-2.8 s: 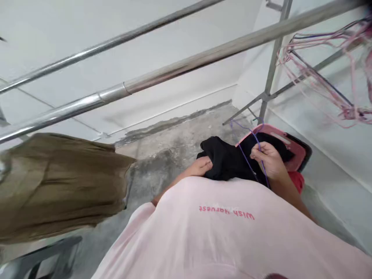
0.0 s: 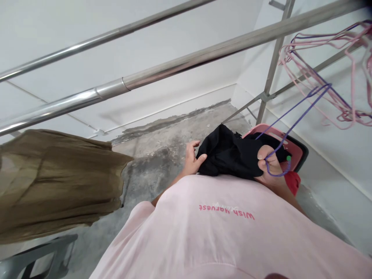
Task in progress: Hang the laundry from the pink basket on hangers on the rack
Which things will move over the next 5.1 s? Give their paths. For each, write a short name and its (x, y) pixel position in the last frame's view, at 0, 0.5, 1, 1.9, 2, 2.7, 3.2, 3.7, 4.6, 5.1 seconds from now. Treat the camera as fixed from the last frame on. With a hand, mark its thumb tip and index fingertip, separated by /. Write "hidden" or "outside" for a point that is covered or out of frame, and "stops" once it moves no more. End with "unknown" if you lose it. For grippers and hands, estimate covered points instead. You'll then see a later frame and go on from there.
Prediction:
black buttoned cardigan: (230, 153) (230, 153) (227, 155) (238, 161) (237, 162) (221, 162) (213, 158) (263, 119) (283, 161) (276, 160)
purple wire hanger: (285, 136) (298, 146) (313, 159) (319, 159) (321, 153) (241, 160) (234, 159) (273, 163) (255, 175) (250, 165)
left hand: (206, 154)/(200, 142) (201, 151)/(202, 150) (182, 141)/(180, 143) (212, 171)/(211, 163) (208, 161)/(207, 160) (196, 151)/(199, 150) (216, 177)/(220, 172) (212, 157)/(213, 155) (234, 167)/(236, 152) unknown

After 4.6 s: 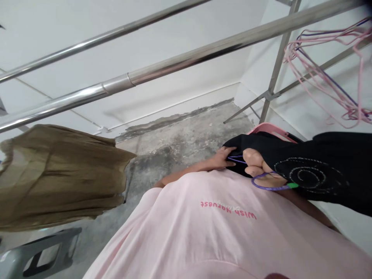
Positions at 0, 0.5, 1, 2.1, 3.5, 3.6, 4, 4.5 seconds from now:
black buttoned cardigan: (285, 159) (278, 157) (270, 155) (258, 152) (228, 157) (227, 157) (229, 146) (227, 151)
purple wire hanger: (256, 170) (251, 160) (247, 153) (261, 141) (220, 145) (220, 143) (247, 131) (233, 139)

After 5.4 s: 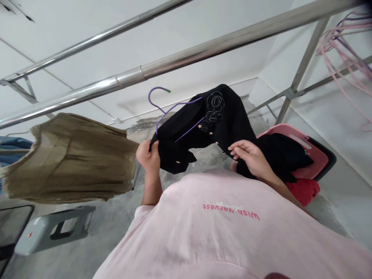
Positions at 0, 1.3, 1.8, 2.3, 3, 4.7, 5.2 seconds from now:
black buttoned cardigan: (201, 124) (112, 149) (117, 157) (122, 148) (103, 154) stops
purple wire hanger: (174, 116) (74, 126) (76, 128) (78, 124) (74, 135) stops
navy blazer: (282, 155) (282, 155) (282, 155) (282, 155) (282, 155) (271, 156) (268, 157)
left hand: (156, 140)/(156, 144) (81, 162)/(81, 166) (82, 157)/(81, 158) (88, 156)/(85, 154) (104, 146)/(89, 140) (201, 153)/(203, 154) (202, 155)/(204, 156)
right hand: (233, 148)/(232, 147) (216, 156)/(216, 158) (216, 159)/(216, 161) (216, 158)/(217, 161) (218, 157)/(220, 161) (259, 170)/(261, 172) unknown

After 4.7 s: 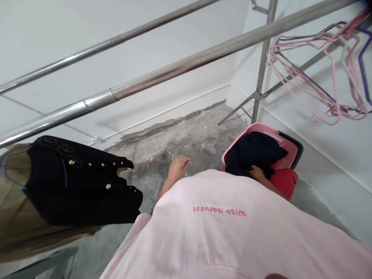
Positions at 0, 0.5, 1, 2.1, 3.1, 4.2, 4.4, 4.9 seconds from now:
navy blazer: (253, 153) (249, 156) (239, 160) (221, 152) (229, 154) (234, 158) stops
pink wire hanger: hidden hidden hidden hidden hidden (307, 79) (308, 78) (305, 70)
left hand: (189, 162)/(191, 162) (190, 164)/(193, 164) (204, 156)/(212, 162) (160, 148)/(167, 150) (213, 174)/(213, 154) (208, 157)/(210, 159) stops

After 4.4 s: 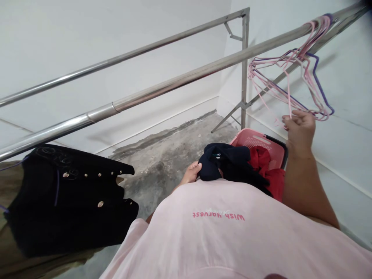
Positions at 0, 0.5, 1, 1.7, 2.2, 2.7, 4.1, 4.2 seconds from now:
pink wire hanger: (280, 89) (276, 83) (272, 88) (279, 102) (249, 142) (227, 155) (235, 150) (234, 146)
right hand: (285, 120)/(293, 113) (282, 111)/(278, 108) (287, 116)/(281, 113) (287, 139)/(287, 132) (247, 162)/(248, 156) (231, 167)/(227, 164) (233, 157)/(233, 156) (235, 155)/(234, 156)

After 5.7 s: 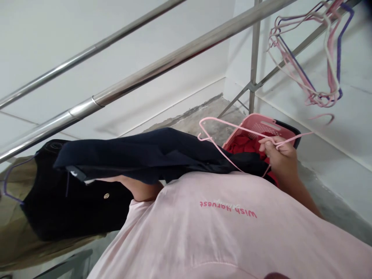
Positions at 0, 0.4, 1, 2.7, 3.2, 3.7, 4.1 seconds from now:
navy blazer: hidden hidden (167, 156) (201, 101) (210, 103) (202, 109) (211, 118)
pink wire hanger: (253, 146) (255, 135) (233, 148) (231, 141) (230, 138) (226, 142) (232, 134)
right hand: (264, 142)/(259, 144) (266, 138)/(261, 139) (243, 148)/(237, 150) (233, 136)/(227, 129) (225, 138)/(222, 128) (225, 144)/(221, 136) (234, 123)/(234, 123)

